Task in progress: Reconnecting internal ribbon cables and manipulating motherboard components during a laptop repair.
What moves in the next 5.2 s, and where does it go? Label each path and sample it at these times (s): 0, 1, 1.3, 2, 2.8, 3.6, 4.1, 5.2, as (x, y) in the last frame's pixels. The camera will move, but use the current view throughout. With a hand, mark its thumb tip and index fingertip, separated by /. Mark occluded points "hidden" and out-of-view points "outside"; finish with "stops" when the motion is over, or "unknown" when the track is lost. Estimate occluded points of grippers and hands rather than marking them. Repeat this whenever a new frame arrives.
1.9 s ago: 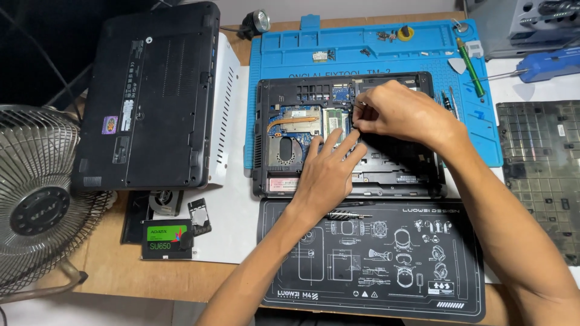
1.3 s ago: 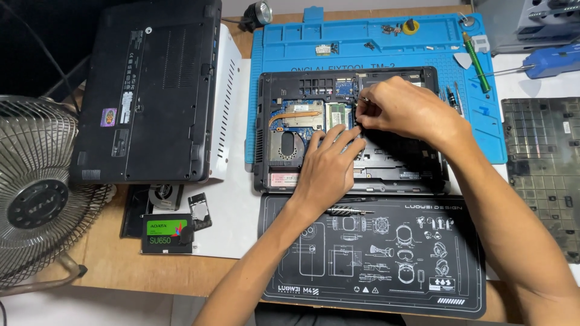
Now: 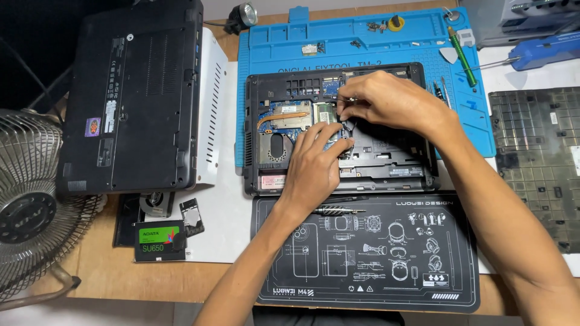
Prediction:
left hand: (327, 153)/(352, 147) (333, 155)/(354, 146) (330, 156)/(352, 149) (349, 167)/(355, 151) (350, 168)/(356, 152) (344, 167)/(353, 149) stops
right hand: (345, 116)/(340, 111) (344, 117)/(342, 110) (353, 115)/(354, 98) (350, 121)/(350, 120) (349, 120)/(351, 122) (351, 122)/(356, 120) (352, 123)/(360, 121) (352, 121)/(353, 115)

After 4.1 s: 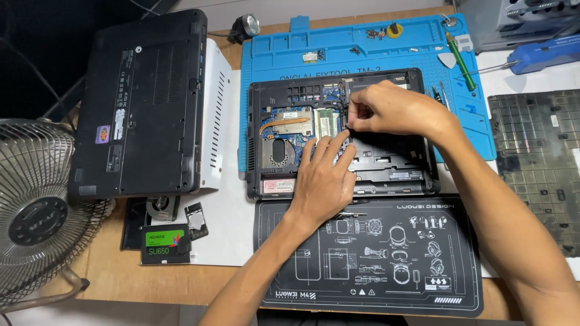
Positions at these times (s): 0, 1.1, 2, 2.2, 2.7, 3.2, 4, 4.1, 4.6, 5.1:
thin black laptop cable: (346, 121) (341, 120) (340, 114) stops
right hand: (351, 128)/(360, 125) (352, 126)/(352, 120) (340, 107)/(344, 101) (340, 110)/(346, 111) (341, 112)/(348, 114) (352, 110)/(342, 109) (345, 112)/(345, 114) (346, 109)/(346, 110) (343, 108)/(349, 103) (344, 109)/(349, 109)

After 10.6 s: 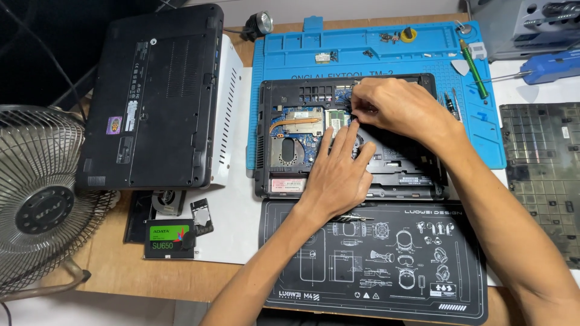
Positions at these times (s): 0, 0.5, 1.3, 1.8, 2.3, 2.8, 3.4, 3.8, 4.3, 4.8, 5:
right hand: (360, 118)/(359, 111) (356, 97)/(354, 92) (353, 101)/(352, 98) (348, 103)/(347, 97) (351, 103)/(353, 101) (347, 104)/(349, 102) (350, 103)/(352, 100) (351, 103)/(352, 99) (359, 105)/(356, 101) stops

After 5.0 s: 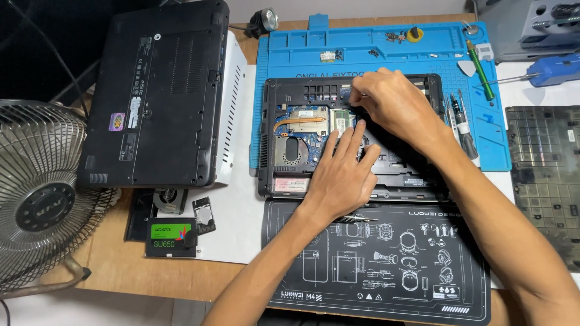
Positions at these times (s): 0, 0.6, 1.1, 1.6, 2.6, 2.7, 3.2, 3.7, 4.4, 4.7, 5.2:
right hand: (361, 105)/(361, 105) (366, 102)/(363, 100) (365, 101)/(358, 87) (367, 106)/(366, 97) (370, 107)/(378, 103) (371, 108)/(377, 104) (363, 106)/(370, 101) (366, 101)/(370, 101) (364, 101)/(369, 99) (361, 102)/(365, 98) (363, 103)/(360, 101)

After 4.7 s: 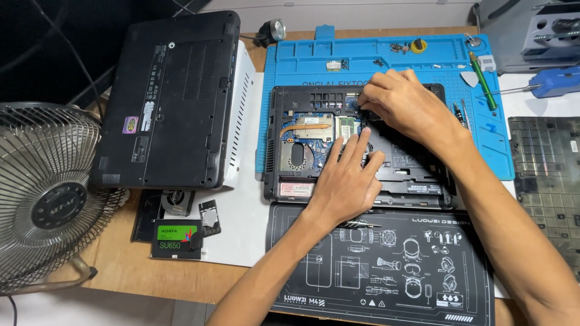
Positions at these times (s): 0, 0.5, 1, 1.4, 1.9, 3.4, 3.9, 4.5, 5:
left hand: (372, 176)/(374, 162) (372, 175)/(373, 162) (372, 176)/(374, 162) (372, 175)/(373, 162) (372, 176)/(374, 162) (355, 109)/(360, 95) (352, 109)/(363, 101) (347, 110)/(357, 120) (346, 113)/(364, 120)

